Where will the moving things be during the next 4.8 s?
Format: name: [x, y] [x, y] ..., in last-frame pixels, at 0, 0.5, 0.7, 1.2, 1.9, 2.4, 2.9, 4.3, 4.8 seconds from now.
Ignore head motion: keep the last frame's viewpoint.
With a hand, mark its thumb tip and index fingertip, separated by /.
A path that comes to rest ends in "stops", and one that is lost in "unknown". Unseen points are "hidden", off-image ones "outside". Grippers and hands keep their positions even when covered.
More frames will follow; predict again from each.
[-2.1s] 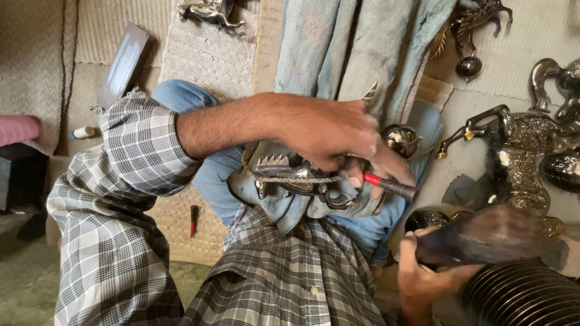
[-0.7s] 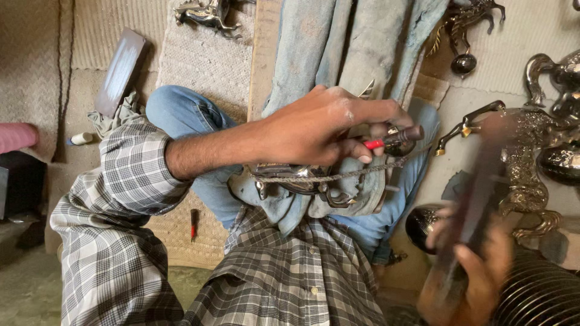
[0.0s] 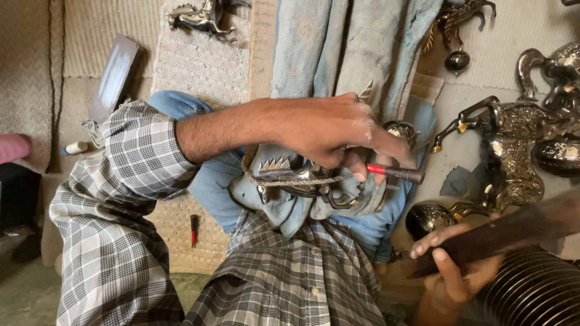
metal chisel with red tape: [376, 169] [376, 172] [374, 178] [365, 187] [354, 196] [351, 198] [378, 148] [357, 151] [343, 144]
dark wooden mallet stick: [503, 235] [495, 284] [450, 225] [452, 256] [451, 291] [461, 293] [464, 220] [523, 148] [481, 121]
left hand: [368, 180]/[408, 163] [367, 178]/[414, 166] [357, 179]/[410, 181] [346, 193]/[401, 203] [334, 201]/[379, 228] [330, 201]/[367, 232] [369, 152]/[409, 126] [351, 155]/[377, 129] [339, 150]/[356, 114]
right hand: [439, 252]/[491, 214] [458, 256]/[536, 271] [424, 234]/[464, 230] [411, 230]/[456, 235] [416, 250]/[428, 233] [430, 240]/[475, 244] [410, 223]/[479, 219] [468, 192]/[485, 189] [480, 185]/[485, 151]

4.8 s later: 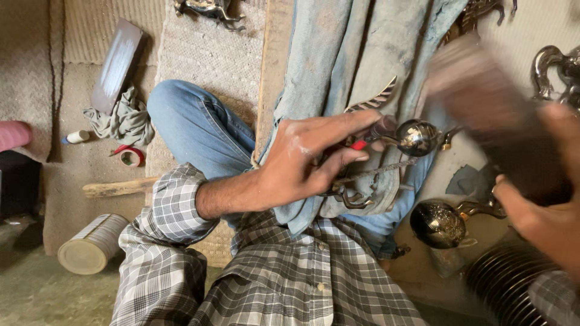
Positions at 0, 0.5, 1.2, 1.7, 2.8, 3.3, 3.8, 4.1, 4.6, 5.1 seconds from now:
metal chisel with red tape: [360, 144] [356, 136] [385, 153] [390, 184] [397, 182] [391, 186] [391, 182] [389, 175] [387, 150] [376, 134]
dark wooden mallet stick: [498, 122] [471, 123] [520, 154] [492, 219] [454, 262] [489, 280] [480, 270] [452, 217] [518, 198] [550, 151]
left hand: [353, 149]/[376, 113] [361, 143]/[367, 107] [378, 156]/[415, 133] [362, 172]/[420, 179] [389, 188]/[430, 200] [365, 195]/[416, 218] [375, 186]/[430, 210] [370, 176]/[402, 177] [371, 154]/[403, 141] [364, 133]/[400, 106]
right hand: [493, 187]/[501, 153] [496, 184]/[510, 112] [467, 201]/[524, 152] [428, 227]/[499, 219] [446, 236]/[463, 249] [430, 232]/[457, 241] [422, 227]/[438, 226] [421, 217]/[472, 215] [454, 204]/[514, 174] [494, 176]/[509, 171]

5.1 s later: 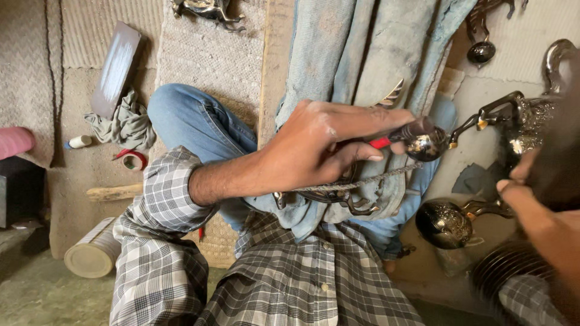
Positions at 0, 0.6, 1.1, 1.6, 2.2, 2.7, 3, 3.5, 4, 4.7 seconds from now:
metal chisel with red tape: [381, 143] [386, 155] [384, 169] [386, 191] [394, 181] [389, 181] [387, 167] [361, 142] [346, 135] [355, 119]
dark wooden mallet stick: [560, 154] [547, 180] [572, 252] [480, 230] [540, 251] [560, 263] [523, 203] outside [506, 69] [551, 76]
left hand: [368, 141]/[406, 115] [380, 171]/[414, 142] [380, 176]/[417, 162] [373, 190]/[421, 202] [385, 197]/[443, 190] [381, 188]/[430, 191] [375, 164]/[417, 155] [357, 148]/[375, 118] [350, 148]/[350, 120] [363, 130]/[367, 88]
right hand: [502, 179]/[517, 174] [494, 204]/[525, 192] [530, 241]/[534, 233] [464, 238]/[484, 233] [491, 239]/[509, 243] [491, 231]/[519, 232] [500, 219]/[526, 217] [513, 197]/[522, 171] [492, 139]/[475, 107] [494, 177]/[493, 132]

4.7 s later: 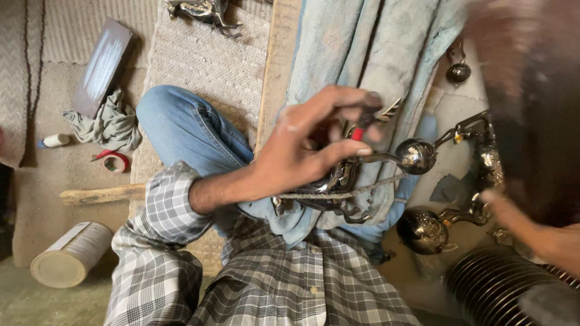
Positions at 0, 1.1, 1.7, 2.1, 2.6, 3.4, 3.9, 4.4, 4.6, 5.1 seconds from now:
metal chisel with red tape: [357, 135] [380, 156] [384, 177] [381, 185] [400, 146] [392, 165] [379, 152] [364, 143] [365, 139] [376, 137]
dark wooden mallet stick: [535, 104] [483, 174] [473, 217] [489, 261] [489, 227] [524, 249] [516, 157] [499, 87] [492, 94] [551, 88]
left hand: [363, 146]/[370, 106] [351, 142]/[406, 140] [362, 170]/[413, 173] [358, 175]/[420, 191] [392, 155]/[438, 135] [374, 153]/[426, 158] [377, 155]/[403, 137] [371, 154]/[377, 115] [371, 154]/[373, 112] [380, 153]/[396, 111]
right hand: [482, 195]/[482, 153] [427, 205]/[481, 183] [403, 213]/[467, 207] [429, 223]/[468, 229] [424, 222]/[498, 222] [485, 225]/[501, 226] [486, 196]/[507, 179] [455, 123]/[468, 104] [454, 121]/[468, 104] [524, 154]/[530, 154]

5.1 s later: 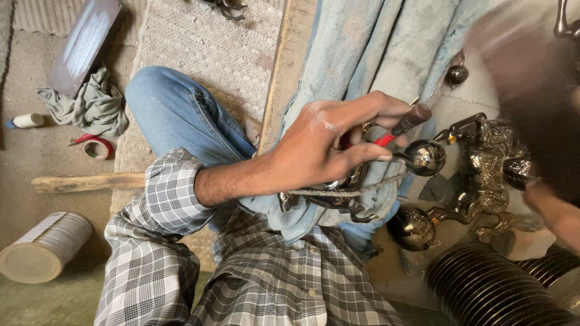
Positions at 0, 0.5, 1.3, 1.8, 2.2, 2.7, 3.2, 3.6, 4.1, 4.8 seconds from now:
metal chisel with red tape: [384, 140] [394, 140] [401, 157] [407, 173] [398, 189] [392, 204] [387, 154] [385, 156] [370, 146] [358, 140]
dark wooden mallet stick: [539, 100] [572, 176] [559, 145] [498, 195] [544, 257] [517, 281] [561, 180] outside [559, 56] [474, 108]
left hand: [387, 157]/[407, 115] [394, 160]/[422, 113] [395, 168]/[428, 141] [394, 167]/[442, 158] [378, 199]/[418, 185] [377, 194]/[429, 220] [385, 168]/[412, 134] [380, 168]/[408, 133] [376, 161]/[388, 120] [368, 155]/[354, 124]
right hand: [510, 161]/[515, 161] [526, 186]/[527, 197] [500, 203]/[507, 190] [486, 225]/[523, 208] [490, 243]/[505, 254] [491, 244]/[515, 242] [534, 215]/[547, 220] [552, 199]/[569, 209] [512, 152]/[535, 153] [483, 123]/[506, 110]

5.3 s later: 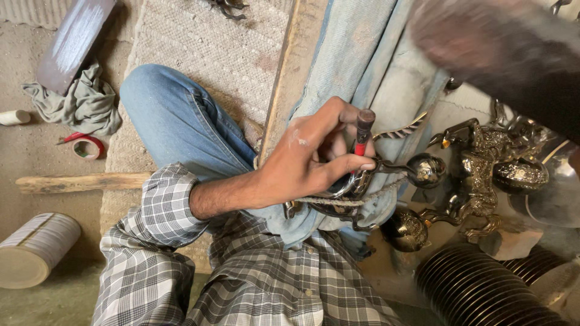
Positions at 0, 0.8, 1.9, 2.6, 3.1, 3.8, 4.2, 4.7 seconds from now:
metal chisel with red tape: [360, 149] [372, 148] [375, 169] [361, 200] [366, 205] [348, 211] [354, 202] [354, 186]
dark wooden mallet stick: [507, 63] [488, 113] [527, 158] [446, 225] [458, 240] [426, 239] [470, 250] [446, 207]
left hand: [368, 166]/[367, 120] [375, 165]/[387, 122] [366, 182]/[398, 159] [353, 212]/[394, 211] [357, 218]/[406, 213] [345, 223]/[383, 229] [345, 212]/[361, 208] [353, 186]/[378, 180]
right hand: [455, 75]/[478, 50] [520, 162]/[552, 141] [481, 203]/[529, 182] [461, 234]/[527, 231] [424, 241]/[488, 242] [420, 245]/[457, 249] [431, 242]/[454, 241] [453, 229]/[464, 231]

